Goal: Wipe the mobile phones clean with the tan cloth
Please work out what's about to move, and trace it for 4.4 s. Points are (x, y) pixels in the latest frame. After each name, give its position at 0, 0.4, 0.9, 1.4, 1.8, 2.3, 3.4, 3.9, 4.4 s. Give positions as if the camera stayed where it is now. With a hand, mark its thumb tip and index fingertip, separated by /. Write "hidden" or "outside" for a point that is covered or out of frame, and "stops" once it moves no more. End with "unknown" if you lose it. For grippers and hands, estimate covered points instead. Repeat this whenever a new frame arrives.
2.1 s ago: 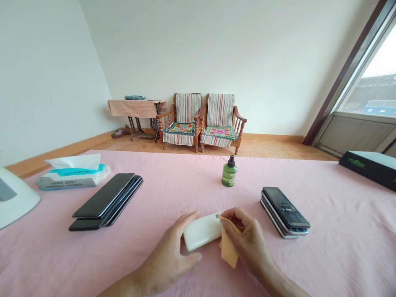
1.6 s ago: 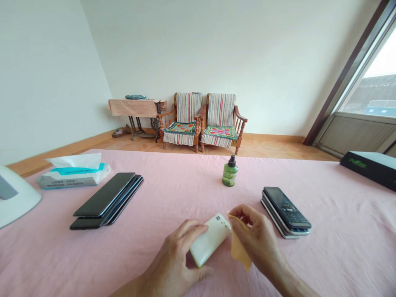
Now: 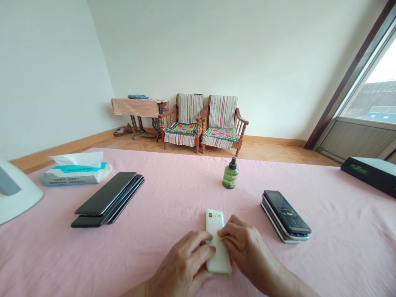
tan cloth: (221, 235) (223, 226) (215, 219) (213, 217) (211, 214) (212, 215) (212, 226) (210, 230) (213, 215)
left hand: (206, 268)/(220, 257) (205, 273)/(216, 253) (209, 269)/(214, 233) (209, 272)/(213, 233) (208, 275)/(213, 234) (208, 276)/(213, 234) (208, 272)/(212, 230) stops
right hand: (228, 236)/(219, 242) (224, 225)/(218, 233) (221, 222)/(212, 230) (220, 221)/(207, 221) (218, 219)/(208, 222) (220, 218)/(209, 220) (224, 232)/(207, 233) (224, 241)/(205, 247) (221, 221)/(207, 220)

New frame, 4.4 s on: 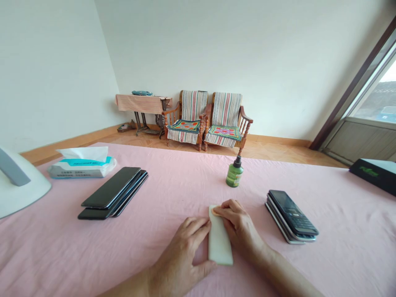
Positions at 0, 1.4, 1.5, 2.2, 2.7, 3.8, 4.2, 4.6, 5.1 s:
tan cloth: (216, 213) (223, 210) (219, 209) (226, 232) (229, 249) (223, 246) (224, 217) (244, 257) (244, 255)
left hand: (212, 268)/(217, 225) (216, 267)/(217, 226) (216, 269)/(217, 227) (218, 267)/(219, 227) (221, 266)/(221, 227) (221, 267)/(222, 230) (215, 267)/(219, 227) (218, 267)/(221, 229) (217, 262)/(219, 235)
right hand: (225, 219)/(210, 217) (228, 213)/(216, 213) (225, 214)/(214, 216) (228, 230)/(221, 241) (237, 249)/(224, 261) (232, 250)/(219, 261) (229, 221)/(219, 223) (239, 248)/(223, 254) (225, 229)/(226, 231)

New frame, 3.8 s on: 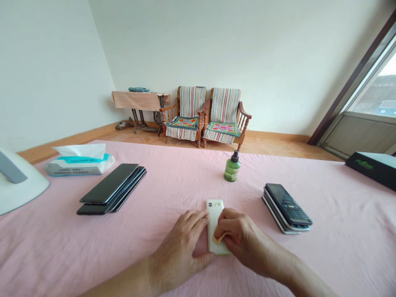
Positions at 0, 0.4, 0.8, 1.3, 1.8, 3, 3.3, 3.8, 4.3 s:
white keypad phone: (216, 227) (218, 227) (217, 228) (217, 226) (208, 216) (210, 208) (210, 207) (216, 205) (295, 199)
tan cloth: (220, 238) (222, 210) (240, 247) (240, 245) (230, 247) (237, 248) (231, 258) (240, 263) (349, 262)
left hand: (218, 257)/(220, 223) (213, 257)/(216, 220) (216, 257)/(218, 221) (214, 253)/(216, 227) (213, 238)/(212, 211) (205, 224)/(209, 204) (207, 226)/(208, 203) (206, 231)/(209, 206) (209, 233)/(213, 220)
right hand: (229, 241)/(216, 251) (226, 214)/(216, 216) (235, 239)/(220, 244) (221, 221)/(222, 224) (224, 224)/(220, 225) (227, 218)/(229, 224) (213, 223)/(213, 229) (229, 220)/(220, 228) (314, 212)/(305, 223)

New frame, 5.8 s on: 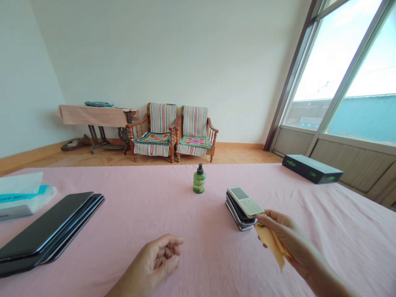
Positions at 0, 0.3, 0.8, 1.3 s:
tan cloth: (270, 242) (272, 246) (269, 256) (269, 252)
left hand: (180, 256)/(183, 246) (214, 262)/(223, 242) (250, 252)/(248, 221) (252, 256)/(237, 208)
right hand: (254, 213)/(256, 222) (255, 217)/(254, 219) (252, 227)/(247, 222) (254, 222)/(251, 210)

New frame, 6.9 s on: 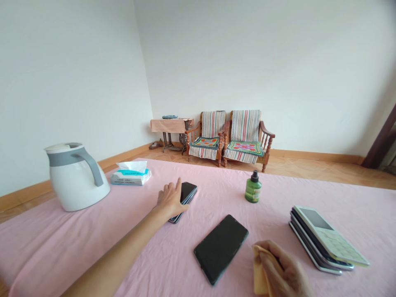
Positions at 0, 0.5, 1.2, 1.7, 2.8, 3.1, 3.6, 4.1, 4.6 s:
tan cloth: (261, 271) (261, 273) (261, 274) (261, 273) (262, 272) (262, 272) (262, 274) (262, 272) (272, 244)
black smartphone: (222, 247) (224, 248) (223, 250) (223, 250) (238, 261) stops
stack of dark smartphones: (180, 201) (176, 203) (182, 200) (186, 201) (186, 205) (189, 203) (189, 203) (188, 198) (187, 201)
left hand: (188, 201)/(185, 186) (218, 296)/(222, 227) (179, 217)/(177, 188) (183, 219)/(181, 188) (226, 290)/(234, 236) (198, 214)/(196, 190) (195, 204)/(187, 184) (212, 222)/(209, 194) outside/(238, 240)
right hand: (256, 250)/(254, 262) (256, 250)/(253, 260) (256, 250)/(254, 261) (255, 250)/(254, 262) (257, 248)/(252, 250) (255, 249)/(252, 255) (255, 249)/(252, 257) (258, 248)/(255, 254) (267, 225)/(262, 225)

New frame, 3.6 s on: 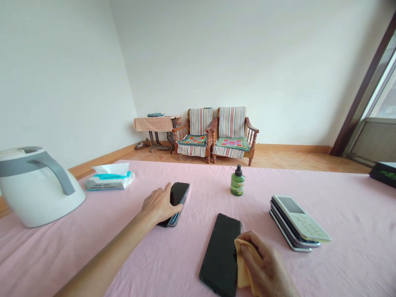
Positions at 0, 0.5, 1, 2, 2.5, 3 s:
tan cloth: (244, 265) (244, 262) (252, 234) (237, 233) (231, 237) (227, 221)
black smartphone: (221, 253) (221, 253) (223, 255) (230, 255) (233, 256) hidden
left hand: (180, 204)/(172, 185) (197, 221)/(194, 193) outside/(222, 235) (224, 294)/(231, 267) (229, 296)/(231, 277) unknown
right hand: (237, 242)/(235, 250) (240, 240)/(238, 246) (248, 218)/(244, 218) (236, 232)/(231, 239) (233, 234)/(220, 235) (231, 221)/(219, 222)

